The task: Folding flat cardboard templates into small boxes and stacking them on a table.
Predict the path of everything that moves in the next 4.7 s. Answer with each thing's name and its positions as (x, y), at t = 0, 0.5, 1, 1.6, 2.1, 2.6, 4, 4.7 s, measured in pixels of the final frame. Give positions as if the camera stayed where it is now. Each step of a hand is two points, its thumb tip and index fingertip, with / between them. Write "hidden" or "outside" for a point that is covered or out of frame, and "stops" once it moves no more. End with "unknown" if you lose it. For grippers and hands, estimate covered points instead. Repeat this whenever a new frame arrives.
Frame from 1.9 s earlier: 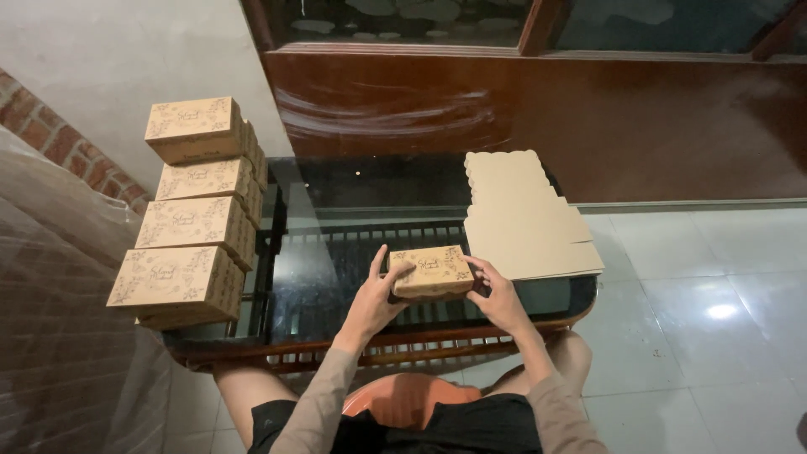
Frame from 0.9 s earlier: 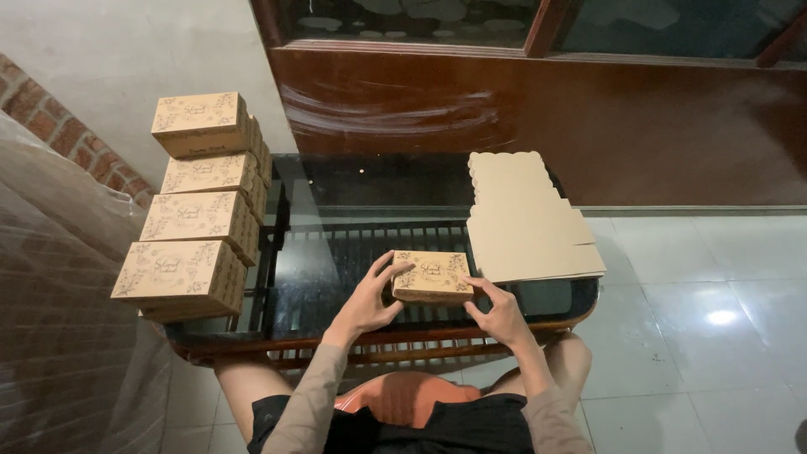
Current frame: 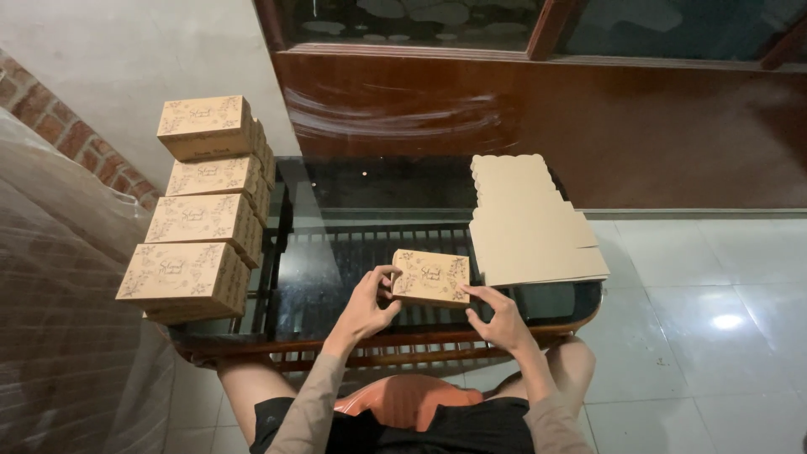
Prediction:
small printed cardboard box: (430, 276) (430, 273) (432, 272) (433, 271) (429, 273) (373, 250) (197, 150) (190, 156)
left hand: (400, 306)/(398, 274) (421, 293)/(440, 265) (408, 286)/(414, 258) (399, 282)/(397, 255) (405, 284)/(384, 252) (329, 278)/(325, 250) (305, 283)/(310, 268) (337, 288)/(344, 297)
right hand: (462, 311)/(456, 290) (439, 292)/(435, 256) (436, 277)/(462, 242) (436, 283)/(460, 253) (435, 281)/(463, 254) (391, 254)/(410, 229) (199, 142)/(245, 135) (481, 281)/(496, 259)

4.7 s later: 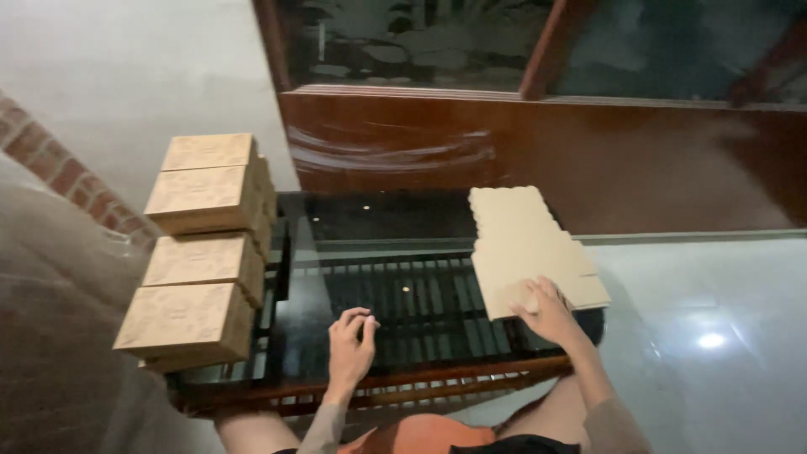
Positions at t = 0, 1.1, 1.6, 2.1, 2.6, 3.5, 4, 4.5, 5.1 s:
scalloped cardboard box template: (527, 255) (565, 254) (555, 250) (552, 249) (573, 236) (561, 225) (550, 242) (500, 251) (423, 279)
left hand: (370, 320)/(377, 329) (414, 318)/(409, 314) (407, 318)/(402, 315) (407, 318)/(402, 315) (406, 316)/(401, 314) (405, 317)/(401, 317) (405, 317)/(401, 317) (407, 317)/(399, 313) (395, 332)/(399, 313)
right hand: (513, 306)/(525, 283) (566, 312)/(578, 283) (563, 299)/(567, 278) (573, 300)/(572, 272) (597, 274)/(593, 295) (588, 279)/(595, 265) (571, 300)/(554, 270) (514, 310)/(500, 283) (421, 341)/(424, 306)

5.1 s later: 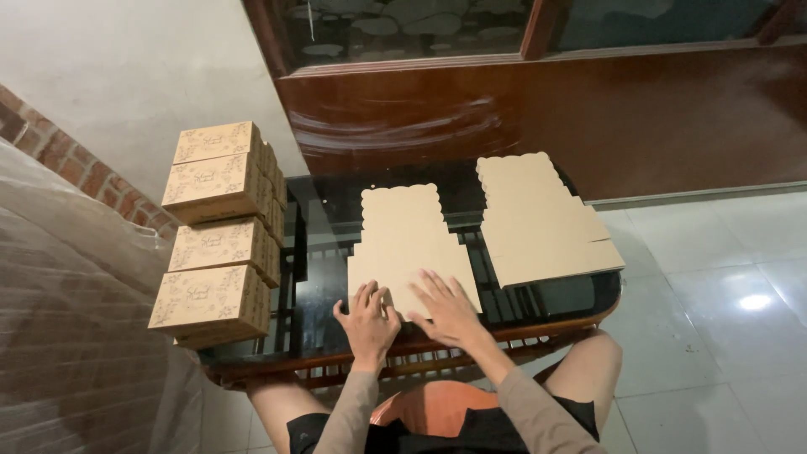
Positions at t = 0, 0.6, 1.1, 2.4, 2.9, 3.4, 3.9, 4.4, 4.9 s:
left hand: (383, 309)/(386, 291) (390, 317)/(406, 287) (432, 332)/(414, 289) (400, 289)/(410, 273) (423, 296)/(424, 274) (423, 293)/(423, 271) (430, 293)/(425, 270) (437, 319)/(422, 294) (383, 327)/(384, 297)
right hand: (408, 316)/(411, 283) (458, 300)/(439, 285) (447, 320)/(440, 286) (438, 289)/(443, 268) (413, 309)/(422, 286) (451, 317)/(474, 287) (448, 325)/(464, 293) (449, 326)/(465, 294) (387, 336)/(394, 305)

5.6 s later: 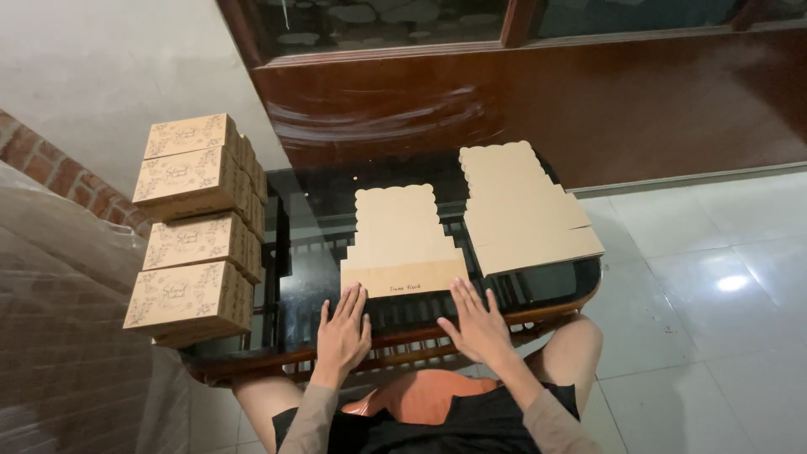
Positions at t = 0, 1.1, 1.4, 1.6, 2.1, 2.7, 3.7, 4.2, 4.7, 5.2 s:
left hand: (366, 317)/(365, 289) (389, 296)/(383, 292) (377, 327)/(376, 289) (354, 296)/(364, 287) (361, 276)/(352, 297) (406, 280)/(410, 258) (409, 280)/(410, 259) (409, 280)/(410, 260) (452, 309)/(446, 279) (381, 318)/(378, 289)
right hand: (437, 319)/(452, 287) (458, 291)/(451, 270) (468, 286)/(453, 275) (469, 279)/(455, 269) (454, 262)/(464, 259) (451, 263)/(466, 252) (416, 306)/(421, 285) (455, 292)/(462, 276) (467, 297)/(464, 276) (436, 296)/(454, 276)

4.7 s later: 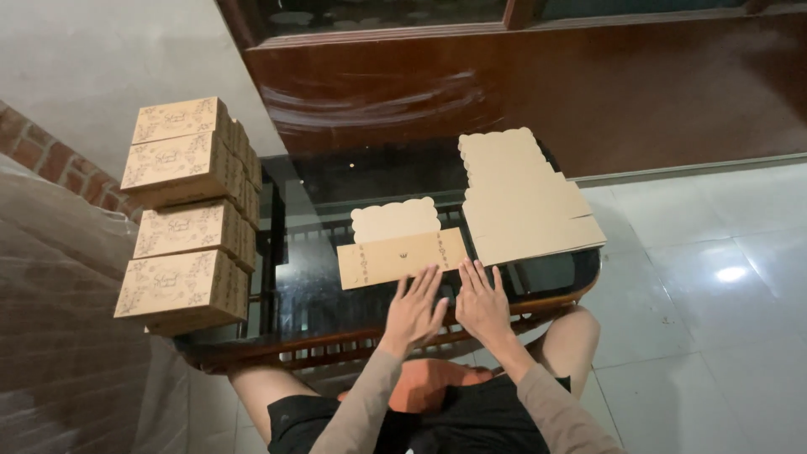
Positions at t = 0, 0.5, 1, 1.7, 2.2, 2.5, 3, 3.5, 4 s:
scalloped cardboard box template: (400, 247) (397, 247) (396, 245) (398, 244) (398, 247) (407, 265) stops
left hand: (447, 301)/(441, 270) (375, 309)/(372, 280) (370, 308)/(372, 279) (367, 308)/(356, 280) (366, 307)/(322, 278) (331, 287)/(319, 274) (406, 280)/(398, 264) stops
right hand: (463, 289)/(460, 267) (431, 288)/(450, 267) (386, 275)/(393, 247) (405, 269)/(416, 228) (420, 261)/(408, 249) (423, 317)/(410, 298) (417, 262)/(413, 249) (400, 246)/(403, 195) (399, 243)/(405, 202)

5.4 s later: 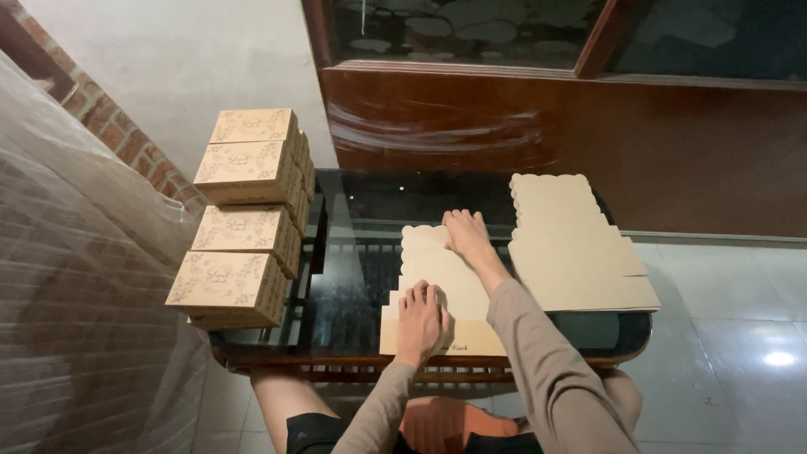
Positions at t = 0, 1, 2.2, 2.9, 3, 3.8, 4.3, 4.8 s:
left hand: (442, 309)/(438, 296) (441, 309)/(436, 294) (424, 266)/(428, 242) (490, 264)/(476, 244) (481, 264)/(470, 242) (429, 264)/(422, 239) (442, 280)/(419, 262) (441, 338)/(431, 318)
right hand: (446, 246)/(446, 226) (447, 235)/(446, 230) (435, 262)/(448, 241) (489, 279)/(485, 241) (488, 274)/(485, 243) (442, 263)/(451, 240) (456, 261)/(475, 241) (453, 243)/(452, 244)

